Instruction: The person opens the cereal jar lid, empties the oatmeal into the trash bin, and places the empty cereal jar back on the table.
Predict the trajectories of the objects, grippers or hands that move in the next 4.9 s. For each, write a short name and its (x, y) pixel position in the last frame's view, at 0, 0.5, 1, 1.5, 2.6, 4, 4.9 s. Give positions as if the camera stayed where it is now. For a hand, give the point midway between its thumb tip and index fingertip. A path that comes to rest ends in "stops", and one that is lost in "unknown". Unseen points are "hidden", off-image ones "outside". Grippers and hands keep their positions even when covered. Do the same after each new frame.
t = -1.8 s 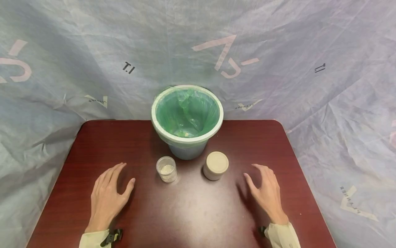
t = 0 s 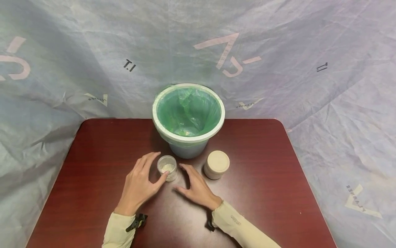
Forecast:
clear plastic jar of oatmeal: (168, 170) (168, 170) (168, 170) (168, 171) (168, 173) (169, 179) (169, 183)
clear plastic jar lid: (166, 163) (167, 164) (167, 164) (166, 164) (154, 169) (151, 177) (153, 180)
left hand: (163, 164) (167, 164) (169, 165) (168, 165) (158, 166) (157, 175) (159, 177)
right hand: (177, 176) (173, 173) (170, 172) (170, 172) (169, 175) (169, 182) (170, 186)

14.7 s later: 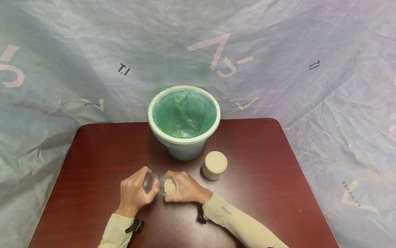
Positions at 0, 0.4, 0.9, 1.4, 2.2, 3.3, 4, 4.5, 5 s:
left hand: (152, 179) (154, 179) (159, 183) (156, 184) (154, 185) (153, 177) (158, 187) (156, 186) (154, 183)
right hand: (165, 191) (166, 190) (169, 198) (168, 201) (167, 198) (165, 189) (168, 203) (166, 202) (167, 196)

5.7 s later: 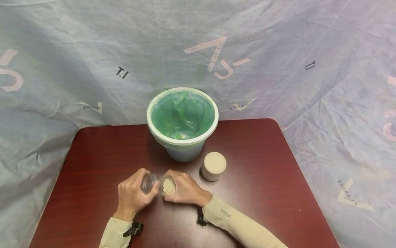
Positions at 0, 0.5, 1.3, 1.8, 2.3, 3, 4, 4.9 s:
clear plastic jar of oatmeal: (163, 185) (168, 181) (168, 190) (168, 191) (168, 191) (167, 186) (170, 185) (170, 192)
clear plastic jar lid: (148, 183) (152, 178) (152, 187) (152, 188) (152, 188) (151, 183) (155, 182) (154, 189)
left hand: (151, 180) (158, 176) (159, 185) (159, 186) (157, 185) (156, 180) (162, 179) (162, 187)
right hand: (166, 189) (168, 188) (167, 201) (168, 202) (168, 200) (168, 191) (170, 192) (169, 200)

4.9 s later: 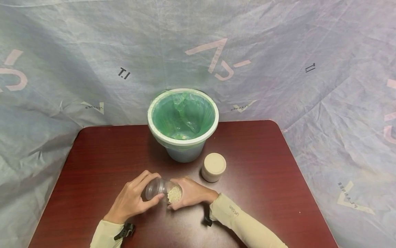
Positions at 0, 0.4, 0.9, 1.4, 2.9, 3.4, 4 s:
clear plastic jar lid: (154, 189) (153, 188) (151, 186) (151, 182) (151, 186) (151, 184) (143, 181)
left hand: (162, 187) (160, 185) (158, 182) (158, 181) (158, 183) (157, 182) (149, 176)

